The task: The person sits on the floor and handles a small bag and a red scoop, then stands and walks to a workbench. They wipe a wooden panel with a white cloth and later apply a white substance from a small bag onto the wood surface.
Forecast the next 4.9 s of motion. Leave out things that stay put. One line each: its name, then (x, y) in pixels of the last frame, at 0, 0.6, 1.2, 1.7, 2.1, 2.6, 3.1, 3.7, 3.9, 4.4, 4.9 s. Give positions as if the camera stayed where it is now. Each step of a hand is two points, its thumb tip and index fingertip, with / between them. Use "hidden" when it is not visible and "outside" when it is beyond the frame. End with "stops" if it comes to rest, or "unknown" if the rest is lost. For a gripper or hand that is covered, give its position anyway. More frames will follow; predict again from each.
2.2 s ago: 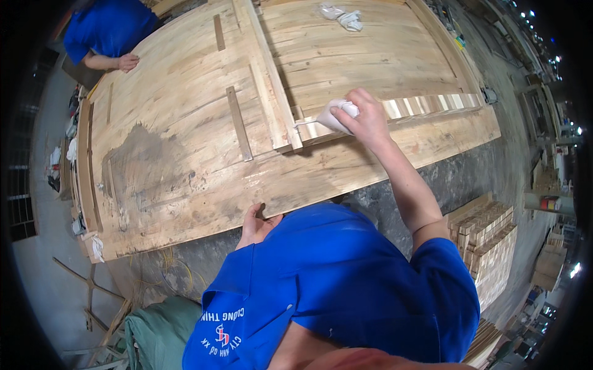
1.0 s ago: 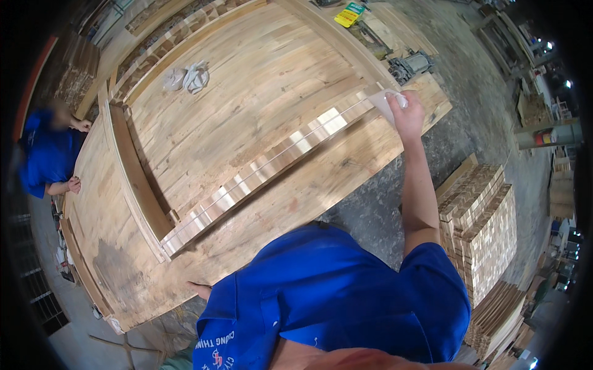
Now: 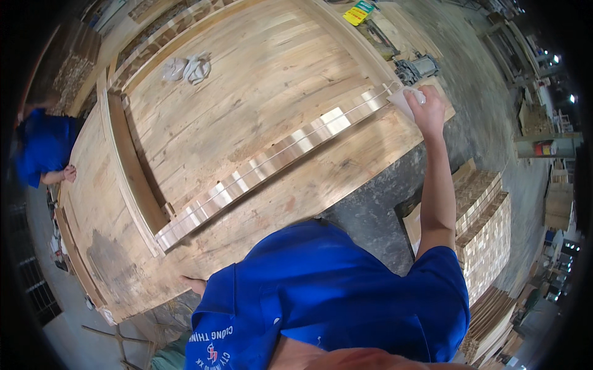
white glue piping bag: (406, 100) (314, 140) (195, 216) (154, 245) (161, 234) (250, 192) (437, 153) (439, 89) (422, 71) (403, 61) (368, 20)
left hand: (176, 273)/(186, 275) (186, 274)/(197, 273) (220, 286)/(222, 286) (223, 290)/(224, 290) (222, 287)/(223, 287) (230, 274)/(228, 271) (301, 245)/(299, 235) (351, 179)/(348, 175) (352, 166)/(347, 166) stops
right hand: (406, 93)/(417, 91) (309, 133)/(323, 126) (187, 214)/(194, 202) (148, 245)/(150, 234) (155, 234)/(157, 223) (265, 169)/(233, 168) (458, 145)/(443, 134) (447, 81)/(444, 78) (422, 67)/(424, 63) (402, 58)/(401, 51) (366, 16)/(367, 12)

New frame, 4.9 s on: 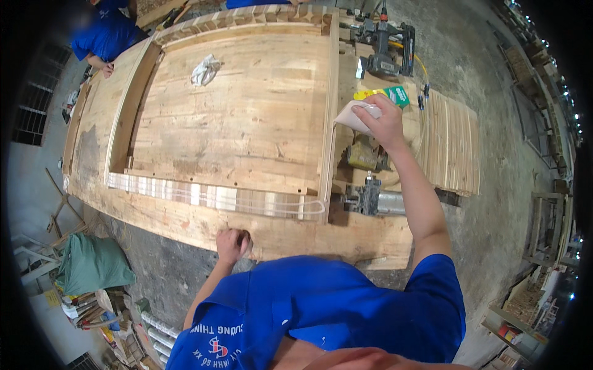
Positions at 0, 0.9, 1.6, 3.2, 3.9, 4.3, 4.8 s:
white glue piping bag: (357, 116) (350, 31) (342, 21) (370, 237) (367, 232) (365, 234) hidden
left hand: (247, 237)/(242, 235) (247, 240)/(242, 238) (247, 243)/(243, 239) (247, 233)/(244, 231) (249, 233)/(244, 231) (249, 238)/(246, 236) (191, 291)/(190, 290)
right hand: (356, 110)/(366, 105) (349, 21)/(359, 22) (352, 9)/(357, 13) (378, 238)/(377, 239) (376, 233)/(376, 234) (371, 242)/(374, 238) (223, 257)/(222, 255)

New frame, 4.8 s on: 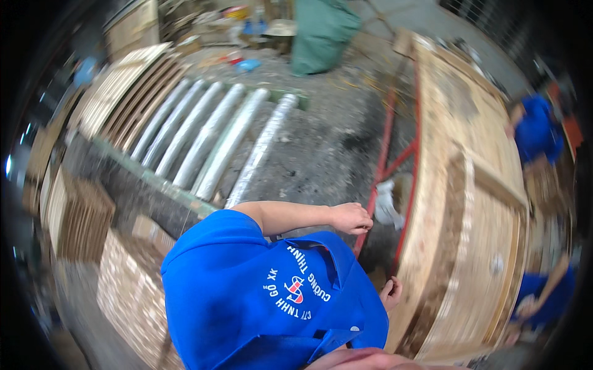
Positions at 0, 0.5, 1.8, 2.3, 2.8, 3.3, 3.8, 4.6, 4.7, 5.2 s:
left hand: (364, 232)/(363, 229) (323, 143)/(321, 141) (321, 50)/(319, 50) (289, 37)/(287, 38) (222, 27)/(220, 28) (156, 41)/(151, 44) (154, 57)/(148, 62) (147, 64)/(147, 65) stops
right hand: (390, 280)/(391, 277) (386, 181)/(386, 185) (356, 54)/(354, 55) (314, 29)/(312, 30) (303, 41)/(305, 42) (251, 31)/(251, 32) (209, 38)/(209, 40) (140, 70)/(142, 75) stops

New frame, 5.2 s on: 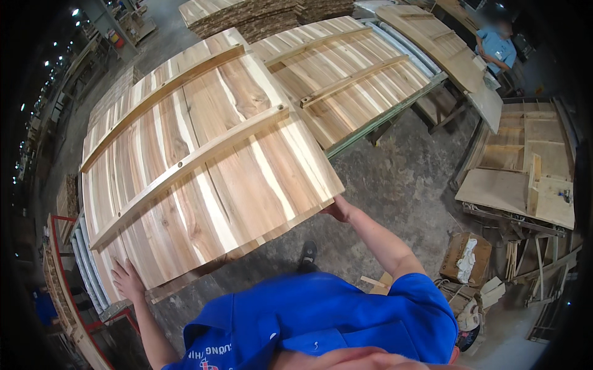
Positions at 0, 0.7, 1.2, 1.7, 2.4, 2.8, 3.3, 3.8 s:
stack of battened wooden panels: (199, 166) (182, 179) (189, 176) (194, 178) (172, 182) (166, 183) (149, 191) (141, 204)
left hand: (127, 260)/(112, 259) (124, 265)/(113, 268) (130, 249)/(115, 256) (183, 228)/(159, 223) (183, 221)/(160, 216) (199, 230)/(170, 217) (176, 265)/(168, 250) (109, 174)/(110, 167)
right hand: (324, 184)/(312, 189) (310, 198)/(299, 203) (321, 180)/(308, 186) (311, 184)/(296, 187) (303, 174)/(291, 175) (308, 173)/(295, 175) (324, 204)/(320, 208) (190, 281)/(184, 270)

